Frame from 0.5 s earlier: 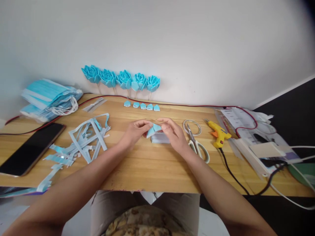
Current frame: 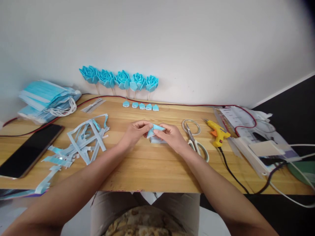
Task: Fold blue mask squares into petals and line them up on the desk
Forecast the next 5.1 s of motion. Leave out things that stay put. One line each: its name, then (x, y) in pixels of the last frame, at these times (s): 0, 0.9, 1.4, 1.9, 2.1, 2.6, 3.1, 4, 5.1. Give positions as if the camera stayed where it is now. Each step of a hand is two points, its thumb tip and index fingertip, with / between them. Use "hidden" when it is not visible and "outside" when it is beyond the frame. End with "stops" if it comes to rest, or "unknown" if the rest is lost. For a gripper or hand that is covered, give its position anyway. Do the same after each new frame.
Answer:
blue mask fabric square: (155, 130) (156, 125) (154, 121) (154, 122) (154, 123) (154, 123) (153, 123) (154, 126) (158, 126)
right hand: (154, 131)/(155, 134) (158, 127)/(161, 133) (159, 126)/(159, 126) (158, 128)/(158, 130) (158, 128)/(158, 130) (157, 128)/(157, 129) (157, 131)/(156, 131) (157, 130)/(158, 130) (159, 127)/(162, 111)

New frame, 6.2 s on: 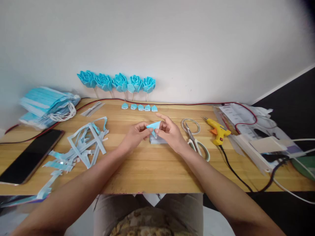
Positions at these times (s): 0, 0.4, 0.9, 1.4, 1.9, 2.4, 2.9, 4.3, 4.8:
left hand: (155, 129)/(150, 132) (155, 131)/(151, 133) (151, 123)/(149, 130) (155, 129)/(152, 133) (154, 128)/(150, 132) (150, 124)/(147, 129) (152, 126)/(149, 130) (156, 131)/(150, 135) (157, 134)/(153, 136)
right hand: (155, 130)/(156, 114) (158, 125)/(157, 116) (157, 128)/(156, 116) (155, 130)/(153, 118) (160, 124)/(157, 117) (156, 131)/(149, 130) (154, 130)/(154, 131) (155, 129)/(156, 128) (157, 128)/(155, 128)

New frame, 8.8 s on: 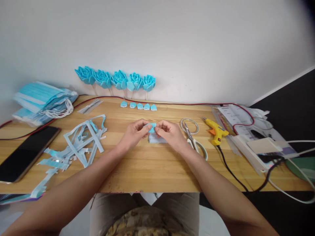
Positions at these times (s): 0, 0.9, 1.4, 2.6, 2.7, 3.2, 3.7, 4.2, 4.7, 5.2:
blue mask fabric square: (152, 127) (152, 132) (151, 130) (149, 126) (149, 127) (149, 128) (153, 133) stops
left hand: (153, 126)/(150, 129) (156, 133)/(153, 135) (156, 131)/(150, 134) (153, 128)/(148, 130) (153, 128)/(148, 131) (154, 129)/(149, 132) (156, 133)/(152, 136) stops
right hand: (155, 129)/(156, 131) (155, 128)/(155, 133) (165, 119)/(159, 125) (190, 130)/(186, 130) (190, 129)/(187, 129) (195, 126)/(192, 127) (164, 134)/(158, 134) (160, 136)/(155, 135) stops

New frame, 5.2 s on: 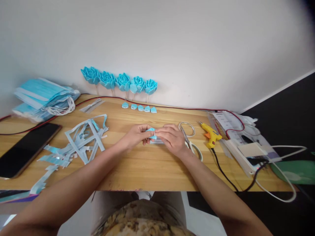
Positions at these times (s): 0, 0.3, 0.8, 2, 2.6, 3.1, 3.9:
blue mask fabric square: (153, 133) (152, 134) (151, 130) (156, 128) stops
right hand: (160, 136)/(154, 136) (159, 136)/(153, 136) (162, 133)/(156, 130) (161, 130)/(159, 121) (187, 118)/(185, 112) (184, 128)/(182, 128) (187, 121)/(185, 121)

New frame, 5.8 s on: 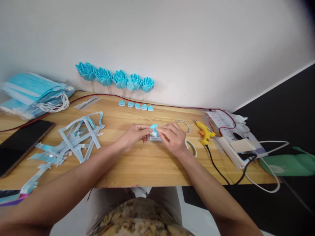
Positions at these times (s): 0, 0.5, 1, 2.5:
left hand: (155, 130)/(152, 136) (154, 128)/(153, 132) (155, 131)/(155, 131) (154, 129)/(149, 133)
right hand: (161, 132)/(156, 130) (158, 135)/(152, 130) (156, 132)/(155, 118) (159, 130)/(157, 119)

